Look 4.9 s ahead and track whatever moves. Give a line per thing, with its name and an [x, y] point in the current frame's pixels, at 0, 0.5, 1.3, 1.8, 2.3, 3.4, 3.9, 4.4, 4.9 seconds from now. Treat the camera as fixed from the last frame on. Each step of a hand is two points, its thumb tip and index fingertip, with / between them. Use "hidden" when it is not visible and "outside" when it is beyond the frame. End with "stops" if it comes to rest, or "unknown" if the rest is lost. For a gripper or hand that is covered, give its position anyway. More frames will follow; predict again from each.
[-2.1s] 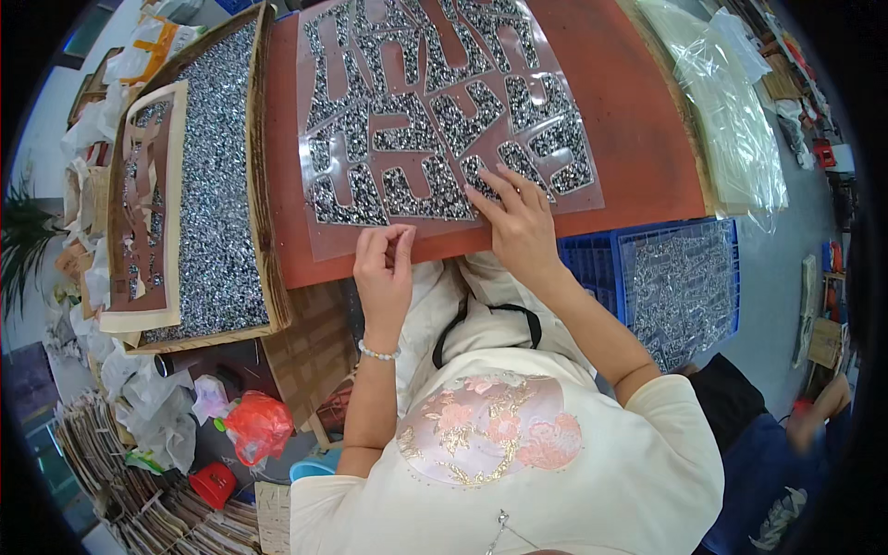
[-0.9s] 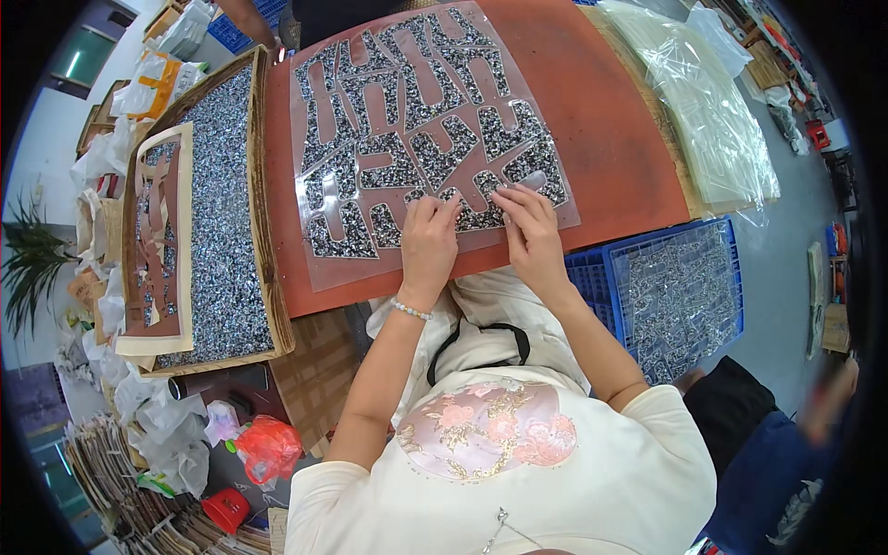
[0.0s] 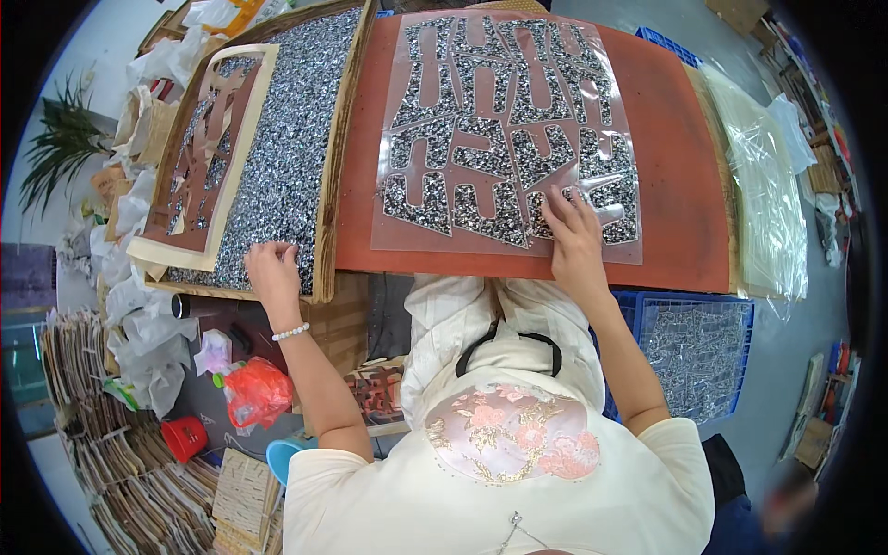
left hand: [290, 247]/[283, 249] [408, 222]/[403, 222] [492, 228]/[487, 225] [495, 226]/[503, 205] [294, 227]/[288, 230] [576, 232]/[575, 228] [620, 234]/[618, 230] [636, 230]/[644, 219] [519, 168]/[519, 154]
right hand: [563, 236]/[550, 208] [575, 246]/[568, 224] [573, 246]/[567, 227] [558, 248]/[550, 225] [505, 250]/[504, 221] [621, 272]/[615, 249] [657, 271]/[654, 250] [652, 263]/[652, 238] [638, 228]/[639, 211]

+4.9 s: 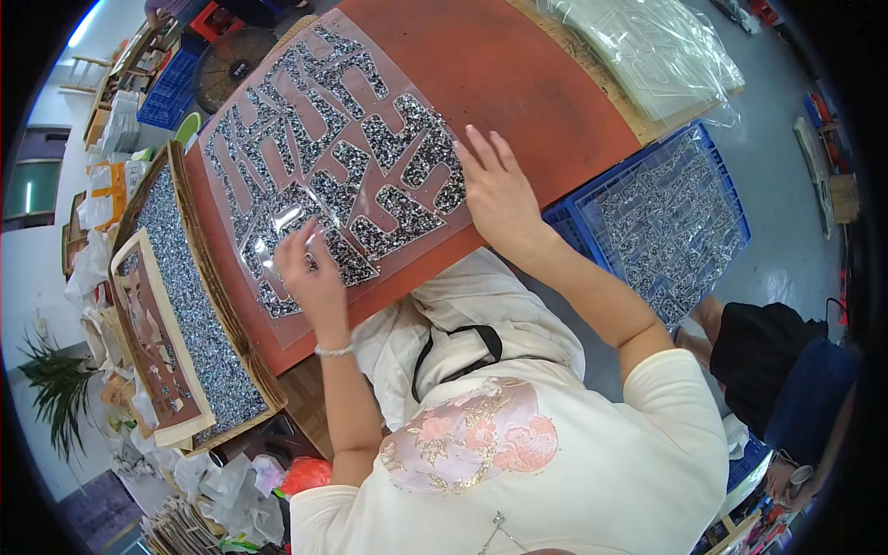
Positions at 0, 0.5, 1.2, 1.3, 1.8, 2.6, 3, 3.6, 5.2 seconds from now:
thin clear plastic film: [652, 46] [652, 46] [652, 46] [652, 46] [652, 46] [652, 46] [697, 40] [672, 47] outside
empty clear plastic template sheet: hidden hidden hidden hidden hidden [673, 35] [673, 35] [638, 54] [664, 61]
left hand: [317, 239]/[309, 227] [246, 374]/[248, 377] [224, 371]/[226, 374] [223, 373]/[225, 376] [227, 386]/[239, 398] [195, 344]/[203, 350] [237, 165]/[231, 151] [655, 70]/[630, 7] unknown
right hand: [475, 189]/[469, 169] [480, 207]/[466, 183] [445, 176]/[425, 157] [448, 177]/[429, 156] [466, 195]/[478, 195] [731, 111]/[733, 133] [681, 41]/[687, 46] [584, 120]/[593, 100] [657, 47]/[662, 36]

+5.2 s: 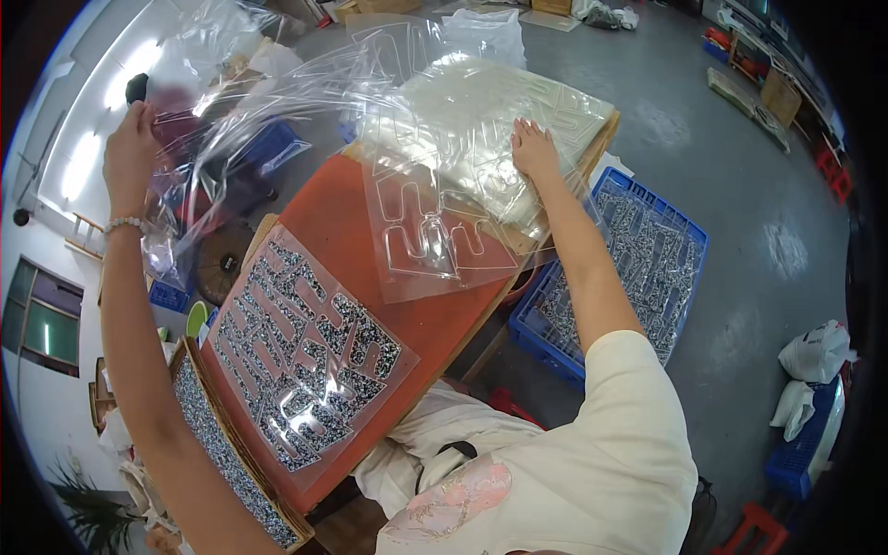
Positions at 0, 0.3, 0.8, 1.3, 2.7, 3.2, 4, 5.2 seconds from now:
thin clear plastic film: [284, 104] [255, 135] [104, 247] [148, 270] [168, 326] [256, 340] [246, 357] [180, 447]
empty clear plastic template sheet: [465, 194] [461, 206] [432, 236] stops
left hand: [151, 105]/[147, 113] [122, 155]/[120, 163] [26, 327]/[28, 325] [47, 357]/[57, 355] [139, 460]/[108, 443] [204, 442]/[199, 431] [172, 482]/[193, 485] [88, 505]/[106, 504]

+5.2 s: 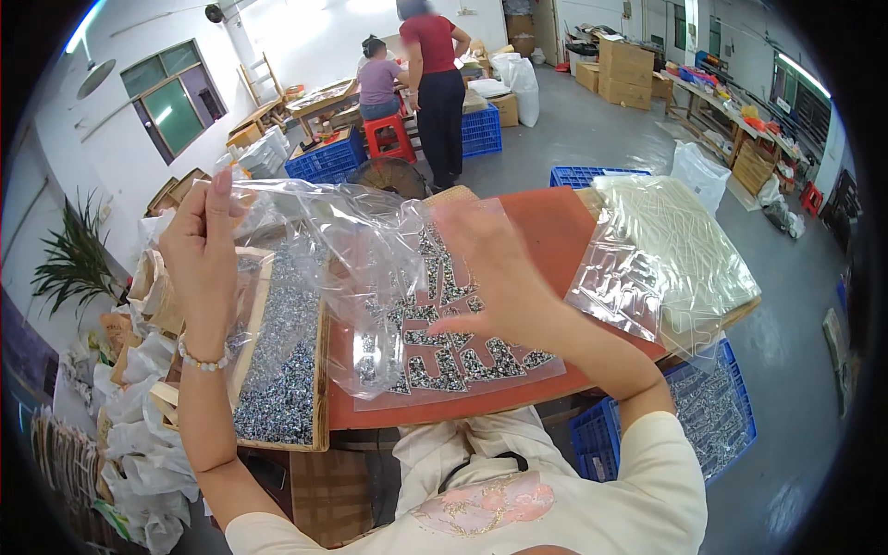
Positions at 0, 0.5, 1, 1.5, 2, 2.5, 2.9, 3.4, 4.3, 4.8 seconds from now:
thin clear plastic film: [340, 264] [386, 331] [453, 267] [592, 193] [596, 196] [550, 218] [495, 216] [467, 208] [465, 188] [472, 226]
left hand: [221, 177]/[231, 208] [278, 256]/[260, 275] [250, 249]/[261, 244] [479, 321]/[512, 328] [501, 289]/[529, 271] [513, 312]/[523, 313] [444, 290]/[447, 292] [406, 295]/[410, 284] [420, 261]/[418, 251] [408, 303]/[406, 275]
right hand: [440, 316]/[446, 212] [488, 307]/[481, 285] [622, 231]/[609, 210] [668, 186]/[668, 168] [669, 203]/[670, 183] [671, 241]/[671, 224] [604, 271]/[608, 255] [581, 270]/[587, 244] [572, 236]/[585, 213] [593, 274]/[602, 253]

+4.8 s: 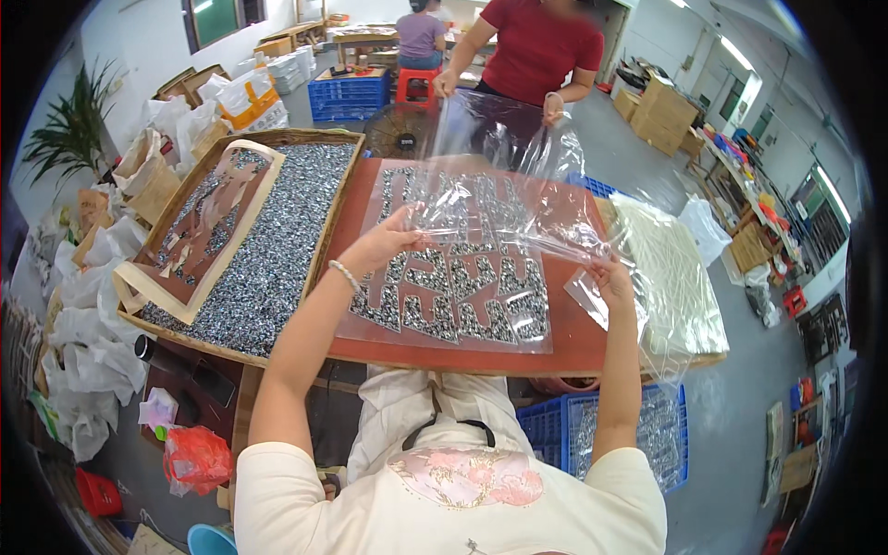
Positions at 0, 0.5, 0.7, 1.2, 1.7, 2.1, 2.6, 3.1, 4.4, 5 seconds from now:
thin clear plastic film: [499, 180] [495, 195] [498, 207] [474, 218] [457, 224] [454, 243] [441, 248] [445, 246] [459, 245] [459, 245]
left hand: [421, 234]/[422, 207] [395, 220]/[402, 206] [400, 231]/[409, 226] [381, 286]/[386, 272] [351, 293]/[354, 277] [342, 320]/[344, 317] [333, 314]/[333, 311] [336, 315]/[333, 296] [390, 277]/[384, 255] [385, 294]/[363, 263]
right hand: [594, 261]/[603, 246] [586, 273]/[582, 268] [584, 280]/[580, 281] [575, 292]/[569, 292] [564, 303]/[556, 299] [559, 337]/[552, 323] [549, 334]/[547, 326] [549, 329]/[561, 305] [501, 277]/[509, 257] [505, 300]/[534, 273]

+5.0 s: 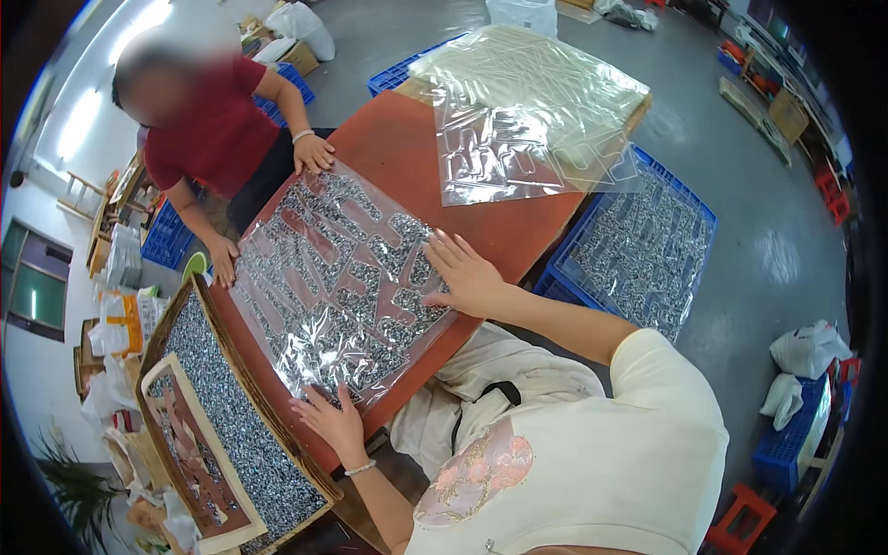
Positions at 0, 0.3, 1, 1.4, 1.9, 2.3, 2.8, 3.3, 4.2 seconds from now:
rhinestone-filled plastic template sheet: [333, 284] [333, 284] [333, 284] [333, 284] [333, 284] [333, 284] [358, 294] [548, 196] [643, 254]
thin clear plastic film: [334, 284] [334, 284] [334, 284] [334, 284] [334, 284] [334, 284] [366, 297] [580, 202] [647, 253]
left hand: [337, 384]/[298, 382] [297, 332]/[261, 327] [340, 395]/[298, 405] [308, 401]/[293, 399] [305, 410]/[310, 409] [299, 393]/[300, 385] [300, 401]/[295, 390] [404, 334]/[387, 293] [572, 271]/[571, 270]
right hand: [420, 296]/[419, 243] [339, 260]/[332, 225] [419, 260]/[428, 214] [384, 214]/[411, 193] [394, 200]/[405, 195] [397, 204]/[403, 197] [414, 212]/[417, 205] [666, 157]/[660, 155] [689, 294]/[686, 300]

